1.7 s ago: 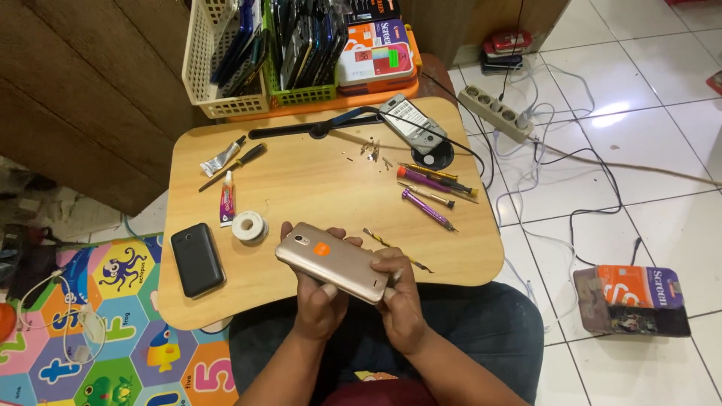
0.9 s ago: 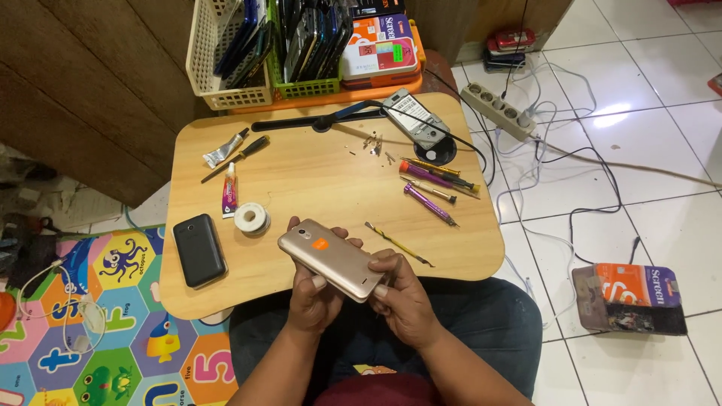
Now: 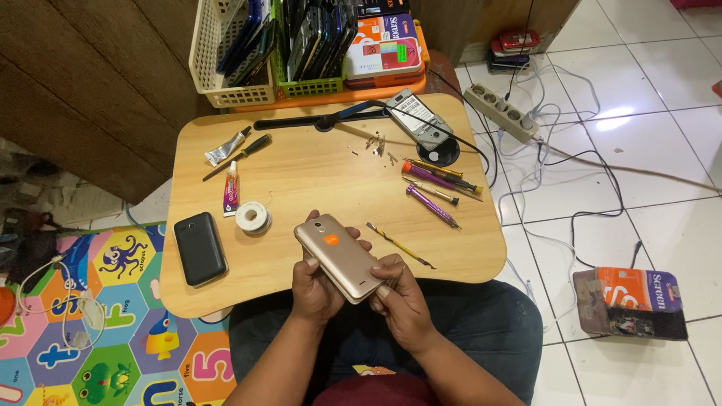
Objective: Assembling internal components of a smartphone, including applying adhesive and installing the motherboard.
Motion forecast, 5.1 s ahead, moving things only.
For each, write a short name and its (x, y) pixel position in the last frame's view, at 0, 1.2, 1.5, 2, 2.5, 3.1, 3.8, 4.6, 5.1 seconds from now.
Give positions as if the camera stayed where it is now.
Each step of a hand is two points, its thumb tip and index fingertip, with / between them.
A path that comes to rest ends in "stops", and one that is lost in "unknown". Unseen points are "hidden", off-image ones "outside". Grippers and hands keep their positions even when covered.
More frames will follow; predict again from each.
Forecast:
gold phone back cover: (338, 257) (369, 257) (371, 258) (359, 259) (348, 258) (351, 256) (350, 257) (389, 184) (318, 166)
white smartphone body: (336, 262) (369, 277) (372, 277) (360, 280) (351, 282) (350, 280) (319, 266) (326, 287) (310, 293)
flat silver spudger: hidden (433, 265) (435, 267) (427, 272) (419, 276) (425, 269) (425, 267) hidden hidden
left hand: (318, 257)/(319, 216) (369, 276)/(323, 244) (369, 276)/(326, 240) (351, 278)/(315, 236) (338, 282)/(308, 227) (336, 276)/(310, 224) (355, 266)/(313, 214) (325, 285)/(328, 247) (305, 282)/(316, 256)
right hand: (379, 285)/(373, 275) (388, 276)/(408, 244) (393, 278)/(409, 249) (399, 277)/(398, 249) (387, 288)/(404, 234) (390, 273)/(395, 237) (386, 269)/(385, 247) (414, 197)/(401, 212) (370, 206)/(375, 191)

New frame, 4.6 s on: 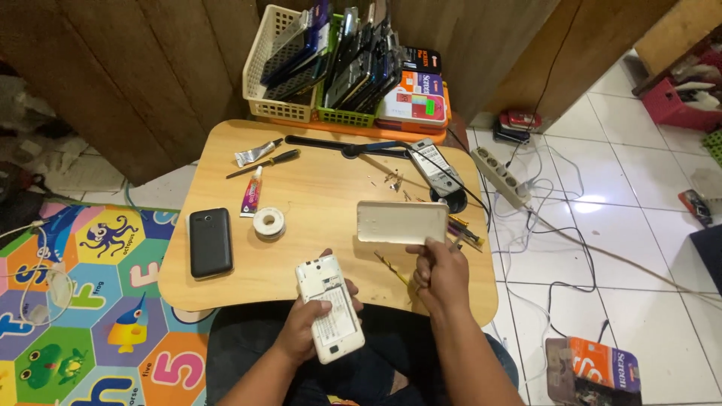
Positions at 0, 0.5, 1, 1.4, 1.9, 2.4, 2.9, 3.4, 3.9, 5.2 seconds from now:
gold phone back cover: (402, 222) (338, 191) stops
white smartphone body: (329, 308) (312, 312) (312, 307) (316, 294) (339, 275) (363, 261) (358, 268) stops
yellow double-ended pry tool: (395, 272) (395, 272) (400, 238) (405, 234) (418, 244) stops
flat silver spudger: hidden hidden hidden (383, 243) (395, 245) stops
left hand: (330, 305)/(337, 269) (311, 299)/(323, 276) (273, 283)/(327, 272) (279, 268)/(326, 253) (307, 247)/(348, 233) (340, 242)/(326, 212) (334, 282)/(337, 229) (333, 280)/(333, 232) (336, 278)/(331, 235) (338, 291)/(343, 233)
right hand: (428, 239)/(413, 250) (386, 238)/(391, 226) (411, 255)/(414, 239) (397, 262)/(392, 238) (394, 268)/(389, 261) (387, 278)/(380, 261) (385, 272)/(378, 259) (402, 266)/(405, 256) (406, 260)/(411, 260) (462, 260)/(454, 266)

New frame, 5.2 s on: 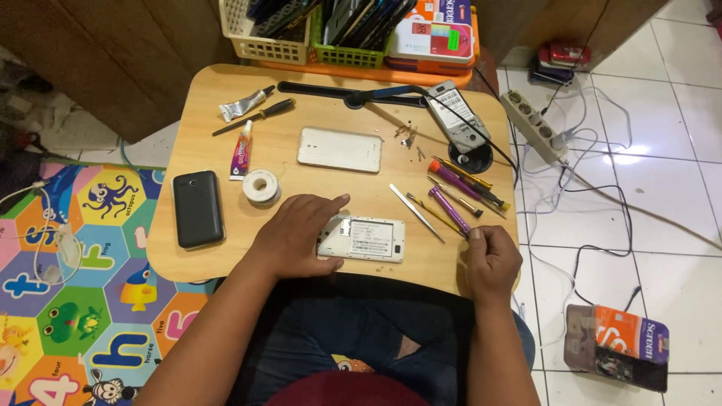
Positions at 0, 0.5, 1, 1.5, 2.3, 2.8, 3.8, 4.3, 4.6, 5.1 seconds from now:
left hand: (340, 265)/(344, 201) (334, 263)/(343, 199) (327, 257)/(345, 202) (324, 225)/(333, 198) (326, 223)/(329, 208) (326, 223)/(330, 208) (326, 223)/(330, 207) (325, 223)/(329, 208) (325, 221)/(327, 204) (320, 222)/(321, 212)
right hand: (481, 231)/(471, 238) (472, 232)/(476, 234) (469, 231)/(471, 232) stops

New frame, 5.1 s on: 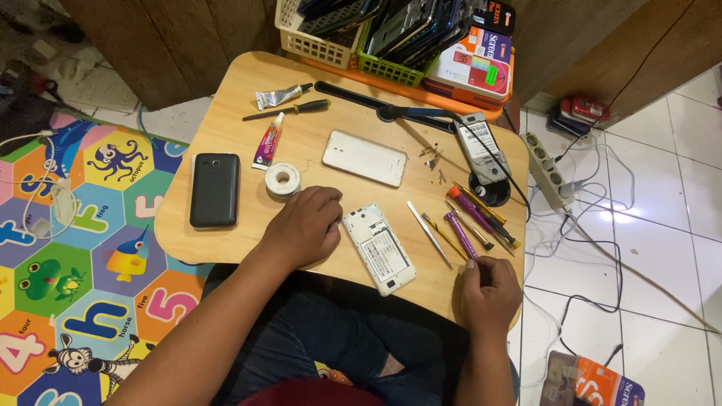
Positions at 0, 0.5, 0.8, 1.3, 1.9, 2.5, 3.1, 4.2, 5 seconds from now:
white smartphone body: (379, 249) (379, 249) (379, 249) (379, 249) (379, 249) (379, 249) (379, 249) (369, 240) (366, 235)
purple metal screwdriver: (461, 237) (461, 237) (461, 237) (461, 237) (464, 236) (501, 245) (510, 271) (481, 272) (452, 253)
left hand: (333, 227)/(336, 217) (335, 229)/(346, 210) (337, 232)/(347, 217) (339, 236)/(353, 215) (347, 249)/(355, 220) (310, 211)/(328, 190) (338, 189)/(331, 157) (382, 272)/(382, 226) (408, 254)/(405, 235)
right hand: (474, 265)/(472, 263) (473, 264)/(472, 263) (477, 265)/(474, 265) (476, 264)/(475, 265) (475, 257)/(478, 257) (496, 269)/(515, 254) (495, 285)/(509, 259) (475, 279)/(521, 248) (439, 257)/(471, 235)

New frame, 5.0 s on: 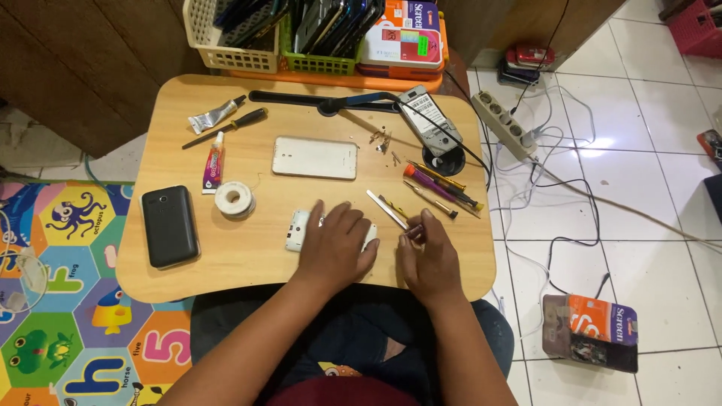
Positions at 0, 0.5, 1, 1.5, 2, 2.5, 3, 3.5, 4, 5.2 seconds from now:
white smartphone body: (331, 233) (332, 233) (332, 233) (332, 235) (333, 235) (334, 235) (336, 239) (335, 250) stops
purple metal screwdriver: (414, 231) (399, 209) (389, 212) (386, 211) (382, 209) (374, 206) (368, 208) (370, 219) (355, 213) (349, 216)
left hand: (374, 242)/(368, 225) (371, 247)/(370, 226) (371, 247)/(371, 226) (372, 249)/(369, 227) (369, 248)/(351, 218) (367, 249)/(350, 222) (364, 253)/(351, 221) (348, 253)/(340, 226) (348, 254)/(341, 227) (343, 258)/(329, 217)
right hand: (404, 238)/(426, 210) (392, 220)/(419, 186) (387, 218)/(401, 185) (382, 220)/(390, 187) (380, 215)/(396, 182) (370, 214)/(384, 181) (366, 215)/(371, 184) (358, 228)/(378, 191) (347, 219)/(367, 185) (341, 221)/(344, 191)

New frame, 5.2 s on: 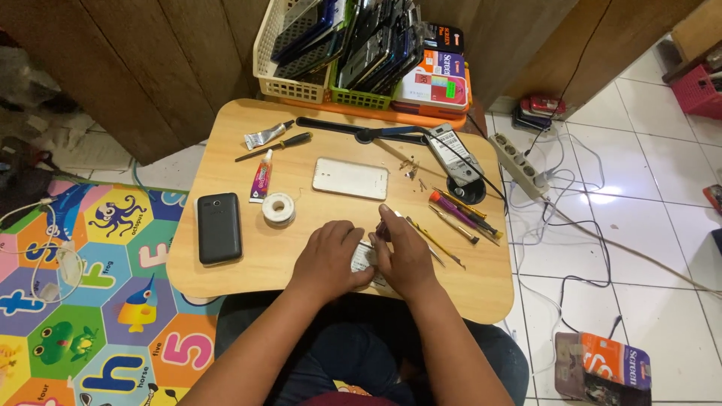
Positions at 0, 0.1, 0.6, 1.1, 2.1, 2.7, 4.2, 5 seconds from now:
purple metal screwdriver: (382, 230) (383, 230) (371, 223) (367, 224) (368, 220) (362, 224) (354, 219) (347, 222)
left hand: (371, 271)/(360, 232) (369, 278)/(358, 230) (356, 284)/(355, 237) (362, 287)/(354, 239) (362, 286)/(341, 235) (361, 285)/(339, 237) (347, 283)/(335, 238) (347, 283)/(335, 236)
right hand: (375, 234)/(383, 206) (377, 237)/(386, 206) (368, 233)/(378, 198) (365, 230)/(369, 199) (363, 229)/(374, 196) (356, 232)/(365, 202) (350, 226)/(359, 193) (345, 230)/(348, 198)

